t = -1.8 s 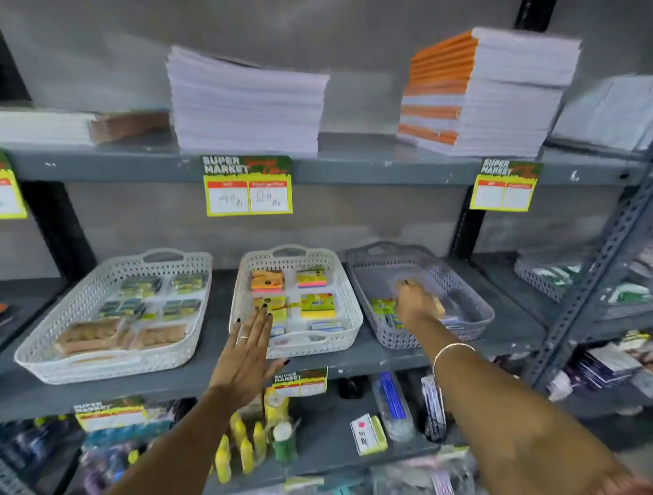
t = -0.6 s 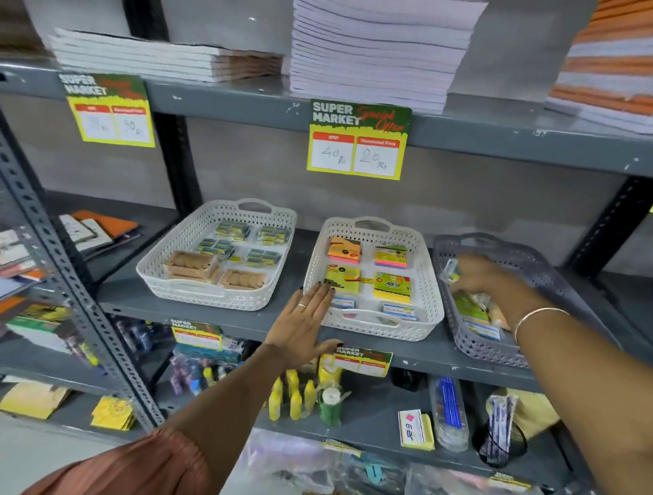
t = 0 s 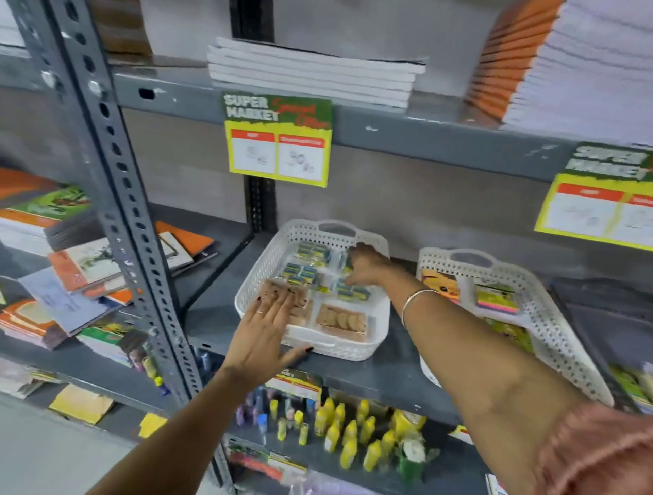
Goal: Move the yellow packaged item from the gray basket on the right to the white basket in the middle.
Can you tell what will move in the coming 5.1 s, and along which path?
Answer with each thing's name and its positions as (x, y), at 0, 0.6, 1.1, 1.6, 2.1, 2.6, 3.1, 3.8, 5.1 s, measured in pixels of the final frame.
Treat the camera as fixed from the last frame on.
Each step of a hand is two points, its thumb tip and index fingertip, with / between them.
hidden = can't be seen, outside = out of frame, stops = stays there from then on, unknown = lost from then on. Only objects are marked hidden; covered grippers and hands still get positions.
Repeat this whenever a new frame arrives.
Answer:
green and blue battery pack: (347, 265) (338, 284) (350, 286) stops
clear pin box with blue label: outside outside outside outside (646, 381) (455, 349) (463, 351) stops
yellow-green sticky note pack: (633, 383) (633, 383) (633, 383) (633, 383) (633, 383) (633, 383) (633, 383) hidden (439, 307)
left hand: (312, 333)/(286, 296) (308, 338)/(284, 302) (383, 376)/(365, 317) (448, 404)/(404, 352) (444, 406)/(402, 357) (440, 407)/(405, 349) (438, 407)/(406, 349) (437, 407)/(401, 357) (440, 403)/(400, 359)
right hand: (346, 282)/(350, 261) (336, 296)/(343, 266) (528, 283)/(524, 268) (632, 407)/(635, 402) (623, 376)/(629, 368) (450, 356)/(448, 332) (525, 316)/(525, 304) (593, 372)/(586, 350) (440, 327)/(440, 294)

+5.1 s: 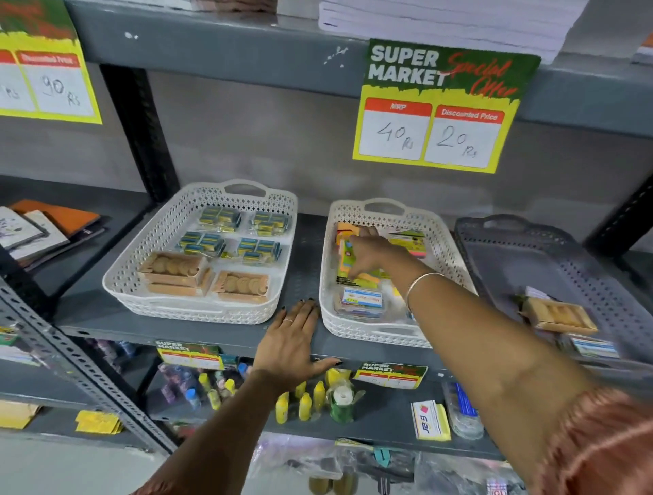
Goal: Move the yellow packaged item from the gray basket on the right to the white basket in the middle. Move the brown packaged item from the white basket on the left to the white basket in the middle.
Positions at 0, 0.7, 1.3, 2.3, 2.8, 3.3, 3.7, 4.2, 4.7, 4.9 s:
brown item in clear pack: (559, 315) (559, 315) (560, 312) (238, 283) (222, 279) (245, 282) stops
pink and white sticky note pack: (535, 295) (535, 295) (535, 295) (535, 295) (535, 295) (535, 295) (528, 299) (520, 303) (529, 306) (531, 305)
left hand: (340, 352)/(309, 315) (339, 349)/(305, 317) (342, 348)/(307, 316) (195, 313)/(157, 289) (197, 317)/(159, 288) (277, 314)/(247, 265) (331, 343)/(295, 304) (338, 351)/(303, 315) stops
right hand: (349, 279)/(352, 246) (407, 236)/(411, 218) (536, 303)/(534, 290) (217, 273)/(228, 252) (220, 291)/(228, 269) (362, 231)/(363, 216) (529, 304)/(531, 283) (537, 322)/(541, 295) (527, 319)/(541, 290) (521, 314)/(542, 284)

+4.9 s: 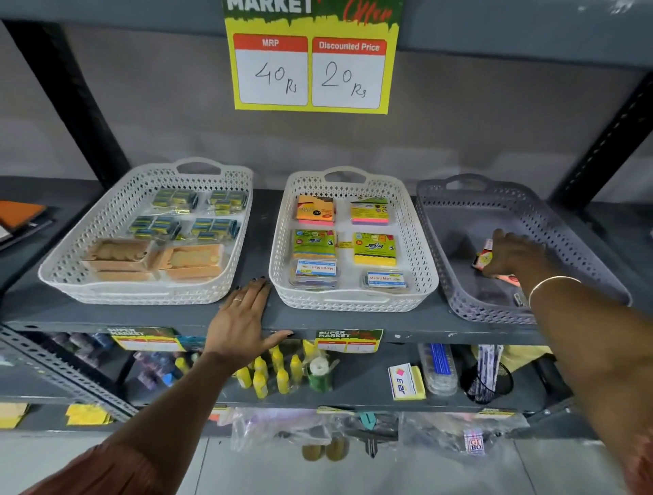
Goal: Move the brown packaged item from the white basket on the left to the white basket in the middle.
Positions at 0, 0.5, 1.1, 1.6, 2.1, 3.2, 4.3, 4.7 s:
pink and white sticky note pack: (492, 262) (379, 214) (365, 247) (372, 246) stops
clear pin box with blue label: (545, 294) (545, 294) (545, 294) hidden hidden (372, 273) (388, 274) (388, 274)
left hand: (293, 321)/(261, 294) (292, 319)/(261, 297) (291, 320)/(261, 298) (292, 321)/(261, 297) (291, 319)/(259, 299) (292, 322)/(264, 292) (323, 241)/(314, 213) unknown
right hand: (481, 272)/(501, 240) (377, 236)/(384, 193) (364, 261)/(366, 222) (499, 260)/(505, 246) (516, 284)/(520, 275) (367, 277)/(371, 256) (373, 243)/(376, 220) (375, 263)/(367, 228)

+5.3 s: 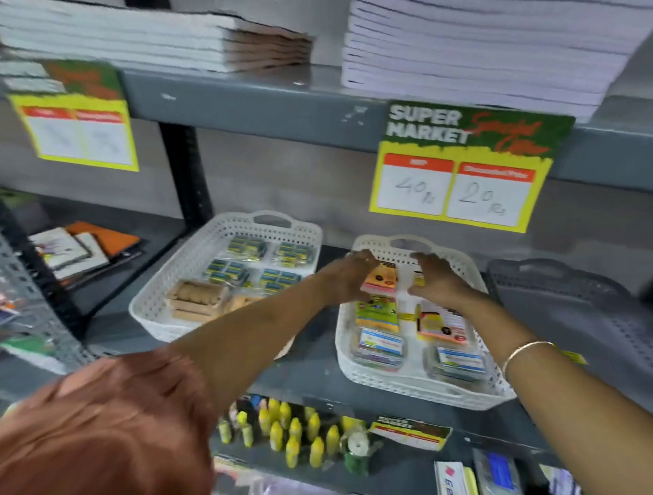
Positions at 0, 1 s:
left hand: (368, 297)/(370, 260) (212, 319)/(225, 296)
right hand: (402, 289)/(407, 250) (244, 328)/(249, 296)

